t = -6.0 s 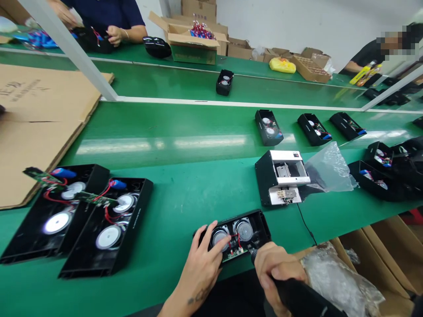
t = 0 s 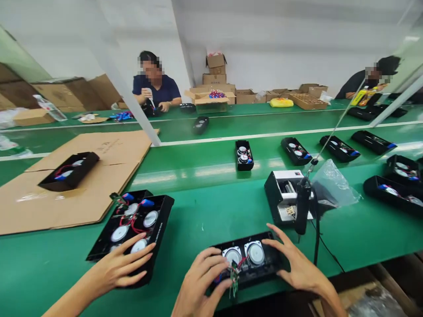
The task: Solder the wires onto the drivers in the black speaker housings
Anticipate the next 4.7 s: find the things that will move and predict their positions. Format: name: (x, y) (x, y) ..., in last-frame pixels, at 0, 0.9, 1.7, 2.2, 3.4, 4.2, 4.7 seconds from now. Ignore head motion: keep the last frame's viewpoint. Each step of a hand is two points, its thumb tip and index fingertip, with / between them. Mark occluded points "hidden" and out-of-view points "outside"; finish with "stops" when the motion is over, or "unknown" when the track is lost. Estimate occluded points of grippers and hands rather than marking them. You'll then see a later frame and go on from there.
black electric screwdriver: (303, 205) (303, 205) (303, 205) (303, 205) (303, 205) (308, 203) (333, 213)
black speaker housing with two drivers: (245, 262) (247, 261) (249, 263) (250, 264) (247, 243) (247, 260) (246, 260)
right hand: (284, 272)/(264, 244) (248, 275)/(238, 272) (244, 279)/(242, 283) (252, 294)/(240, 285) (239, 259)/(232, 245) (301, 217)/(319, 204) (311, 211)/(320, 209)

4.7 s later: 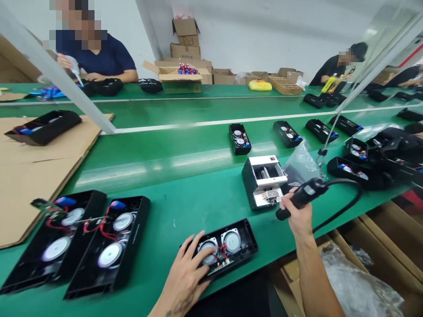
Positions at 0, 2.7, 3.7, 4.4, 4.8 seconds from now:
black electric screwdriver: (302, 196) (280, 275) (296, 211) (287, 194) (325, 230)
left hand: (217, 275)/(207, 273) (218, 267)/(215, 263) (227, 256)/(227, 255) (226, 258)/(227, 257) (230, 258)/(226, 258)
right hand: (283, 196)/(291, 193) (240, 277)/(247, 266) (278, 206)/(285, 206) (269, 193)/(274, 189) (291, 225)/(298, 213)

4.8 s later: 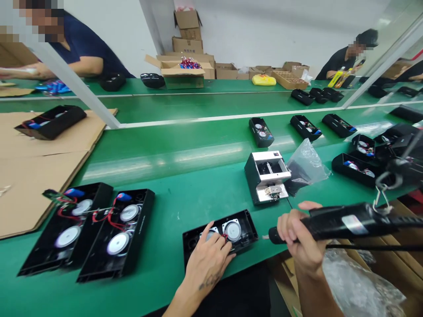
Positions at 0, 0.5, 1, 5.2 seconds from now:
black electric screwdriver: (327, 224) (283, 239) hidden (282, 188)
black speaker housing with two drivers: (221, 239) (219, 239) (219, 241) (209, 145)
black speaker housing with two drivers: (120, 234) (120, 234) (120, 234) (225, 241)
left hand: (231, 251)/(227, 251) (232, 251)/(228, 251) (233, 251)/(228, 254) outside/(141, 303)
right hand: (292, 218)/(300, 207) (252, 237)/(259, 225) unknown

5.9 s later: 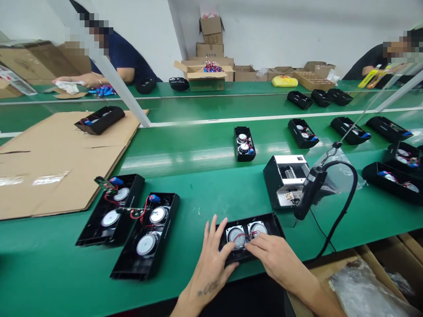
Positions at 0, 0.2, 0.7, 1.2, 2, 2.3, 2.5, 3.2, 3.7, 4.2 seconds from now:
black speaker housing with two drivers: (250, 238) (251, 237) (251, 237) (250, 237) (250, 224) stops
left hand: (231, 256)/(234, 246) (232, 256)/(238, 248) (235, 256)/(239, 252) (240, 261)/(239, 254) (239, 246)/(231, 239) (241, 244)/(228, 234) (242, 243)/(228, 234) (242, 242)/(228, 234) (240, 242)/(230, 234) (242, 244)/(230, 238)
right hand: (253, 250)/(244, 249) (246, 253)/(241, 258) (255, 252)/(241, 260) (256, 253)/(243, 260) (247, 240)/(237, 227) (243, 238)/(237, 223) (243, 239)/(237, 227) (243, 238)/(239, 229) (245, 239)/(241, 228) (242, 239)/(236, 229)

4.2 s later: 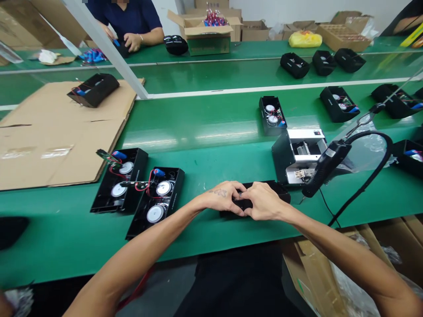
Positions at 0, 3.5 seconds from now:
black speaker housing with two drivers: (254, 199) (248, 206)
left hand: (245, 217)/(233, 211) (244, 226)/(240, 222)

